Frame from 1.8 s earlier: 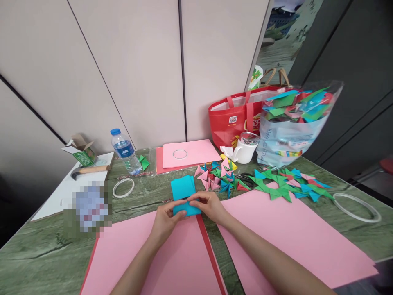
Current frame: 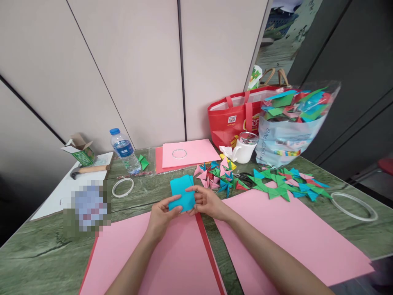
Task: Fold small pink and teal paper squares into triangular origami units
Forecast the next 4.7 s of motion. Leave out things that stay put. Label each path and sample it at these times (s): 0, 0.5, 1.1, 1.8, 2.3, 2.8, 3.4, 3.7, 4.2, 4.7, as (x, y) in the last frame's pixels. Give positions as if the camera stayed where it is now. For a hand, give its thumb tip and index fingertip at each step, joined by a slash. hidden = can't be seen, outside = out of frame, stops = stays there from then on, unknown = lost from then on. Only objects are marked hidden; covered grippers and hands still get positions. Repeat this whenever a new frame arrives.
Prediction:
teal paper square: (183, 202) (182, 202) (182, 202) (183, 202) (188, 191) (184, 199) (182, 204) (179, 208) (178, 209) (184, 197)
left hand: (182, 207)/(181, 196) (182, 206)/(181, 195) (184, 208)/(180, 197) (181, 209)/(183, 194) (176, 200)/(174, 189) (180, 201)/(171, 187) (181, 203)/(175, 187) (181, 204)/(174, 189) (178, 202)/(177, 200) (183, 206)/(178, 188)
right hand: (194, 210)/(186, 192) (196, 209)/(185, 193) (189, 204)/(189, 199) (190, 203)/(187, 200) (195, 194)/(194, 182) (183, 212)/(179, 200) (188, 202)/(186, 200) (190, 207)/(184, 206) (188, 213)/(181, 207) (188, 201)/(189, 206)

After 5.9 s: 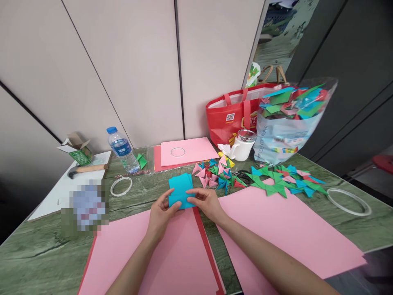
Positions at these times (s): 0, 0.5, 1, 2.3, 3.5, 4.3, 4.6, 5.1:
teal paper square: (182, 198) (181, 202) (180, 205) (183, 205) stops
left hand: (180, 202)/(174, 189) (182, 204)/(178, 193) (182, 204)/(178, 196) (182, 204)/(179, 198) (182, 204)/(180, 199) (188, 210)/(183, 200) (187, 209)/(183, 199) (186, 208)/(178, 186)
right hand: (187, 200)/(186, 194) (187, 201)/(185, 195) (186, 203)/(186, 197) (186, 201)/(184, 198) (186, 201)/(184, 199) (187, 200)/(187, 204) stops

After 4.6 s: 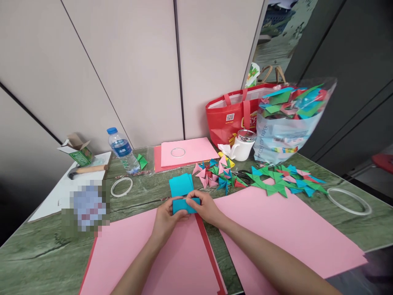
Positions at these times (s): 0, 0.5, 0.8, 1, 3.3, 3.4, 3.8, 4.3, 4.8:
teal paper square: (185, 206) (185, 205) (188, 208) (188, 207) (174, 195) (174, 195) (174, 195) (172, 201) (185, 204)
left hand: (188, 210)/(183, 199) (186, 208)/(178, 186) (187, 212)/(190, 206) (187, 211)/(190, 206) (177, 201)/(173, 191) (177, 201)/(174, 191) (177, 201)/(173, 191) (179, 203)/(175, 195) (184, 210)/(185, 200)

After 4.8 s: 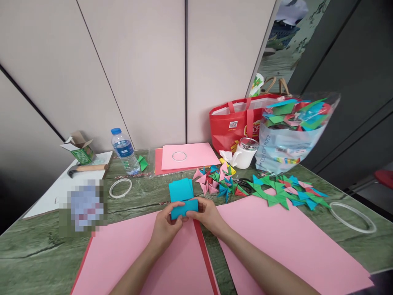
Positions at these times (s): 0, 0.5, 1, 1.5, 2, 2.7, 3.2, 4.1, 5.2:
teal paper square: (185, 209) (188, 201) (189, 200) (191, 204) (190, 207) (187, 212) (189, 215) (192, 204) (190, 206)
left hand: (184, 215)/(185, 205) (181, 209)/(179, 192) (182, 207)/(186, 202) (182, 208)/(186, 202) (179, 204)/(182, 199) (177, 205)/(179, 210) (177, 204)/(177, 212) (188, 216)/(189, 212) (183, 212)/(184, 206)
right hand: (186, 213)/(186, 205) (194, 202)/(195, 197) (196, 195)/(194, 198) (193, 200)/(193, 199) (189, 211)/(193, 198) (185, 220)/(189, 201) (189, 210)/(190, 201) (197, 200)/(200, 204) (189, 214)/(190, 197)

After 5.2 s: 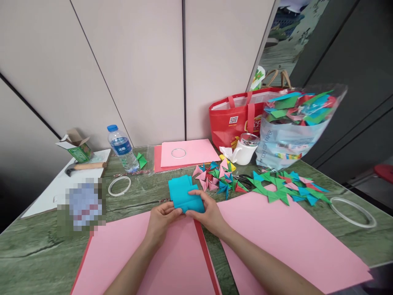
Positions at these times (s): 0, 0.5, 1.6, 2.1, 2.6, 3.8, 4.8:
teal paper square: (189, 204) (189, 204) (187, 206) (185, 205) (183, 204) (174, 195) (189, 205)
left hand: (182, 210)/(183, 204) (183, 209)/(183, 207) (185, 211)/(187, 204) (185, 210)/(186, 205) (185, 209)/(186, 202) (175, 202)/(174, 196) (125, 188)/(107, 176)
right hand: (188, 212)/(190, 194) (188, 211)/(189, 196) (188, 213)/(188, 205) (189, 212)/(189, 203) (187, 212)/(190, 206) (194, 205)/(193, 200) (190, 211)/(185, 208)

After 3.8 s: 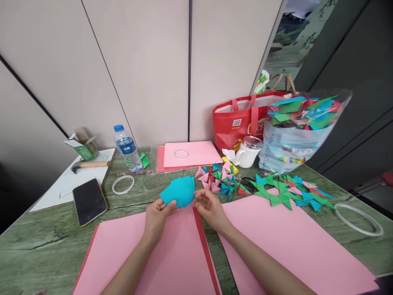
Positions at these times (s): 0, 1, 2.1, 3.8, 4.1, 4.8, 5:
teal paper square: (177, 194) (191, 204) (193, 202) (183, 198) (184, 196) (186, 196) (188, 198)
left hand: (178, 201)/(177, 195) (129, 186)/(112, 174) (192, 210)/(190, 210) (176, 200)/(176, 196) (178, 199)/(177, 193) (180, 199)/(178, 189) (183, 201)/(182, 191)
right hand: (196, 205)/(196, 200) (193, 211)/(187, 207) (193, 209)/(191, 205) unknown

